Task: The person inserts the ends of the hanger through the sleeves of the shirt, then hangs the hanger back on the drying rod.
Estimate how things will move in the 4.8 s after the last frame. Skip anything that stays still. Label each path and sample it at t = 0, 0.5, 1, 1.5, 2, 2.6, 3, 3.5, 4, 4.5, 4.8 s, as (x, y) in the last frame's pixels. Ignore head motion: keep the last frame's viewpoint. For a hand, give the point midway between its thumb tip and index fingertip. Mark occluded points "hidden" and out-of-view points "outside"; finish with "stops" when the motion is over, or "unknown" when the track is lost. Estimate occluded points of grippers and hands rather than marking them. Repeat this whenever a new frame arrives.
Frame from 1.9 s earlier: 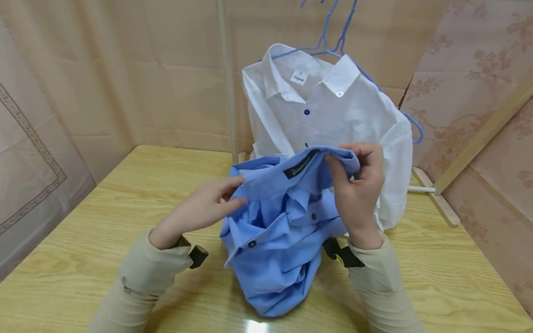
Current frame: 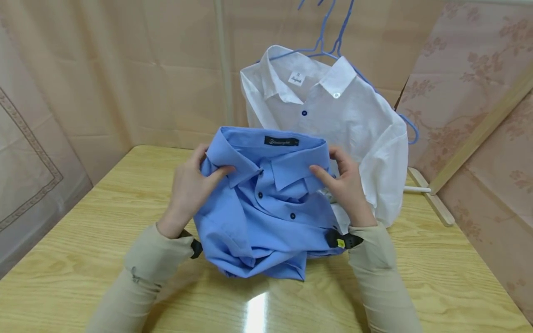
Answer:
blue shirt: (268, 205) (260, 205) (258, 201) (258, 199) (258, 213) (267, 226) (265, 232) (263, 241) (267, 238) (271, 225) (272, 217)
left hand: (227, 159) (225, 156) (214, 150) (203, 147) (204, 157) (234, 163) (235, 164) (234, 169) (229, 160) (224, 141) (225, 132)
right hand: (313, 161) (287, 200) (290, 180) (313, 168) (311, 189) (285, 217) (279, 226) (281, 233) (298, 206) (308, 157) (311, 143)

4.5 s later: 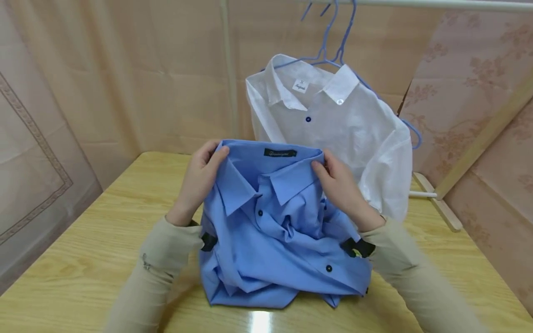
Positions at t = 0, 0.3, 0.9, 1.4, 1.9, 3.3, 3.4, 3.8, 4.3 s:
blue wire hanger: (340, 61) (340, 61) (340, 61) (340, 61) (340, 61) (368, 40) (373, 42) (405, 60) (452, 87)
left hand: (230, 147) (231, 138) (236, 156) stops
right hand: (313, 162) (315, 148) (310, 156) (348, 97) (389, 60) (395, 73) (400, 75) (432, 82) (478, 107)

